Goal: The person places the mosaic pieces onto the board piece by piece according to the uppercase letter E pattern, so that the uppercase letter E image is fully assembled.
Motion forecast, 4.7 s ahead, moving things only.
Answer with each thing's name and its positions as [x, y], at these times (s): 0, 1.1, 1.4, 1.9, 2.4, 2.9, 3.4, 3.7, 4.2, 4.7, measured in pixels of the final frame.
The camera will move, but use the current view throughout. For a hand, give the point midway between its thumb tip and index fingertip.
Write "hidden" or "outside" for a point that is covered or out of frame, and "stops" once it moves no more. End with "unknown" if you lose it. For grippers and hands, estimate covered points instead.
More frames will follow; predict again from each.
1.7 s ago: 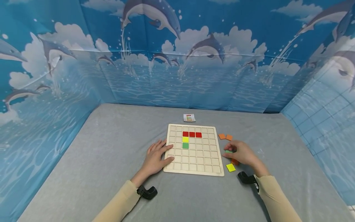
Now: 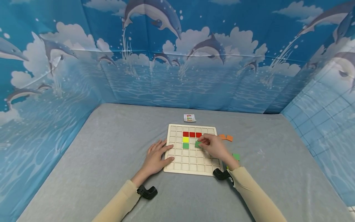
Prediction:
green square tile: [236, 157] [236, 157] [236, 157] [236, 157] [236, 157] [237, 155] [238, 154] [236, 153] [228, 152] [214, 149]
right hand: [204, 144] [198, 147] [201, 150] [219, 149] [235, 154] [239, 157] [241, 156] [239, 155] [233, 153] [219, 148]

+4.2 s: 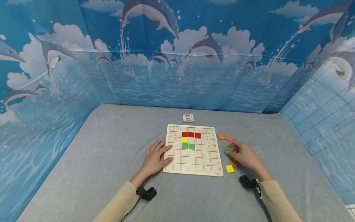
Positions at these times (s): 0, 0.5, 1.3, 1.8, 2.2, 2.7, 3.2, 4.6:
green square tile: [228, 150] [214, 147] [199, 142] stops
yellow square tile: [230, 168] [230, 168] [230, 168] [230, 168] [230, 168] [230, 168] [230, 168] [230, 160]
right hand: [232, 151] [219, 146] [204, 142] [203, 142] [204, 143] [204, 145] [208, 144] [233, 162]

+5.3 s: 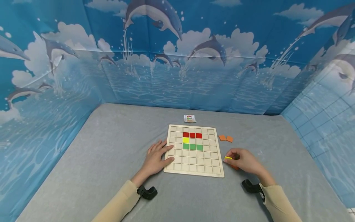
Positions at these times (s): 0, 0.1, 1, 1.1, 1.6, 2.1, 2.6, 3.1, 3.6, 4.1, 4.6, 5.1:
yellow square tile: [229, 158] [227, 157] [196, 154] [193, 154] [186, 153] stops
right hand: [230, 160] [229, 159] [201, 154] [198, 153] [192, 153] [191, 152] [191, 155] [195, 158] [213, 159] [227, 162] [232, 165] [236, 166]

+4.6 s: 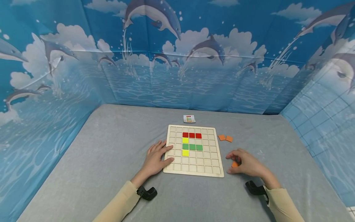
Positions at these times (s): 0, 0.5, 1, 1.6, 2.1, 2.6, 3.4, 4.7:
orange square tile: [235, 165] [236, 166] [236, 164] [232, 162] [215, 155] [194, 159] [185, 161] [185, 160]
right hand: [232, 165] [236, 165] [239, 166] [234, 162] [219, 156] [199, 160] [191, 161] [209, 145]

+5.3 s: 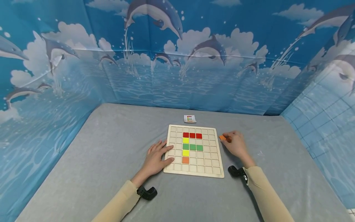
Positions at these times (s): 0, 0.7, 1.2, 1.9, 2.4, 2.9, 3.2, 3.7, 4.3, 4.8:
orange square tile: [222, 138] [222, 143] [222, 144] [225, 146] [223, 147] [201, 157] [195, 161] stops
right hand: [228, 137] [228, 141] [227, 144] [230, 146] [228, 148] [208, 158] [201, 161] [200, 160] [200, 161] [225, 140]

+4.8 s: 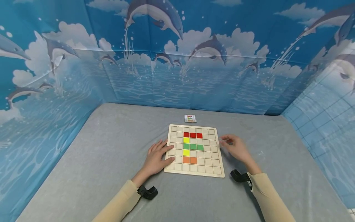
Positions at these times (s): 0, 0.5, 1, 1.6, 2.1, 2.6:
orange square tile: [230, 140] [230, 140] [230, 143] [227, 146] [210, 155] hidden
right hand: [225, 140] [237, 139] [237, 143] [234, 146] [217, 156] unknown

